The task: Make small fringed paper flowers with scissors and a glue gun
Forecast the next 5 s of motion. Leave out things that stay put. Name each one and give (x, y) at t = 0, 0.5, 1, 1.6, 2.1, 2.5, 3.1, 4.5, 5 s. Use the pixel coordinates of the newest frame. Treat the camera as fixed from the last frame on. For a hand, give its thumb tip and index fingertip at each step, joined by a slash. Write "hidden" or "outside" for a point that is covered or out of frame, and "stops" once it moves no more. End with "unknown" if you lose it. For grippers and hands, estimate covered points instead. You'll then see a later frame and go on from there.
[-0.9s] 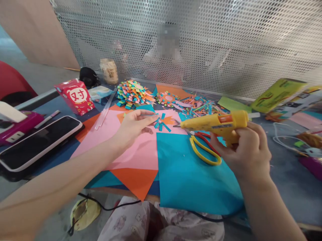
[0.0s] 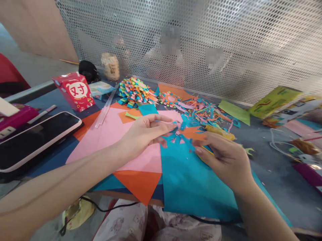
small fringed paper flower with orange tail: (179, 133) (180, 134) (184, 136) (185, 137) (184, 136) (184, 138) (185, 139) (180, 139) (183, 147)
left hand: (177, 124)/(173, 123) (178, 126)/(173, 121) (181, 129)/(174, 122) (183, 131)/(175, 124) (181, 131)/(174, 125) (183, 132)/(175, 127) (184, 134)/(176, 128) (177, 134)/(174, 135) (178, 125)/(178, 126)
right hand: (192, 143)/(195, 152) (185, 147)/(189, 158) (186, 146)/(189, 154) (190, 146)/(185, 143) (187, 150)/(186, 148) (189, 150)/(184, 144) (186, 148)/(185, 147) (191, 144)/(192, 123) (185, 153)/(186, 153)

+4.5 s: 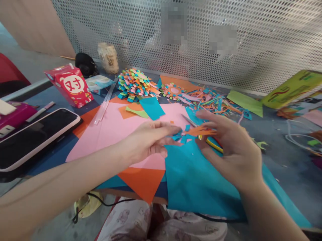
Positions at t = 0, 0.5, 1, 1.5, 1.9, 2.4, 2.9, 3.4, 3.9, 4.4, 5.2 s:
small fringed paper flower with orange tail: (185, 134) (189, 144) (187, 153) (186, 155) (191, 147) (195, 150) (194, 152) (195, 152) (195, 152) (192, 147) (189, 148)
left hand: (182, 129)/(178, 130) (182, 119)/(182, 120) (189, 141)/(187, 129) (188, 142)/(188, 128) (189, 141)/(191, 114) (186, 149)/(201, 141) (190, 148)/(195, 147) (190, 151)/(202, 153) (192, 151)/(207, 154) (190, 143)/(190, 105) (182, 161)/(184, 132)
right hand: (197, 139)/(198, 116) (191, 150)/(192, 149) (189, 157)/(190, 158) (189, 159)/(191, 160) (194, 151)/(192, 154) (203, 152)/(199, 155) (202, 155)/(201, 160) (204, 157)/(198, 158) (207, 157)/(195, 156) (203, 156)/(199, 158) (198, 160)/(195, 158)

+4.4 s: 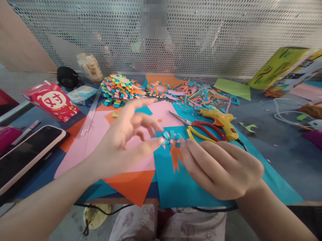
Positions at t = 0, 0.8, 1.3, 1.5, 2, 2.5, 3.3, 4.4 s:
small fringed paper flower with orange tail: (173, 143) (170, 145) (169, 146) (168, 147) (168, 147) (167, 146) (168, 147) (172, 145)
left hand: (162, 140)/(160, 103) (163, 159)/(166, 129) (166, 151)/(165, 128) (163, 153)/(165, 127) (159, 147)/(163, 124) (162, 138)/(156, 116) (158, 141)/(177, 130) (157, 145)/(180, 134)
right hand: (183, 151)/(181, 152) (180, 155)/(178, 153) (178, 156)/(177, 155) (179, 157)/(177, 155) (179, 156)/(176, 156) (178, 159)/(177, 155) (182, 150)/(183, 153) (188, 142)/(179, 141)

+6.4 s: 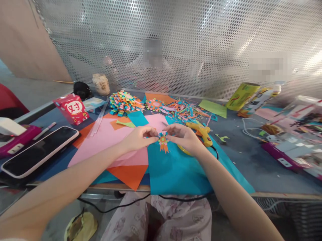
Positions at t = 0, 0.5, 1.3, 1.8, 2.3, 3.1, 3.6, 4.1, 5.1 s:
small fringed paper flower with orange tail: (163, 140) (162, 139) (164, 137) (176, 124) (178, 125) (172, 130) (154, 159) (154, 159) hidden
left hand: (160, 139)/(157, 138) (162, 138)/(154, 139) (155, 123)/(150, 126) (162, 149)/(165, 142) (185, 208)/(186, 170) (154, 214)/(157, 220) (162, 187)/(166, 183) outside (181, 176)/(187, 173)
right hand: (164, 138)/(164, 131) (164, 139)/(164, 133) (165, 139)/(170, 133) (178, 122)/(183, 121) (177, 123)/(184, 123) (165, 132)/(172, 125) (163, 183)/(150, 176) (190, 166)/(182, 169) (178, 173)/(170, 164)

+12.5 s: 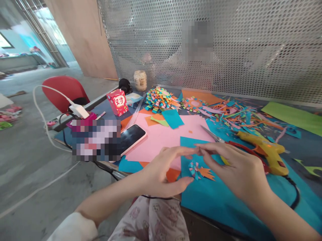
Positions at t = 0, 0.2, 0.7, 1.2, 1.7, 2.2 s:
left hand: (190, 182)/(200, 151) (191, 186)/(199, 153) (188, 183)/(196, 155) (190, 190)/(197, 158) (190, 190)/(198, 158) (190, 195)/(202, 161)
right hand: (204, 150)/(196, 150) (203, 152)/(194, 152) (202, 154)/(195, 154) (203, 153)/(197, 157) (204, 154)/(199, 156) (211, 160)/(208, 159)

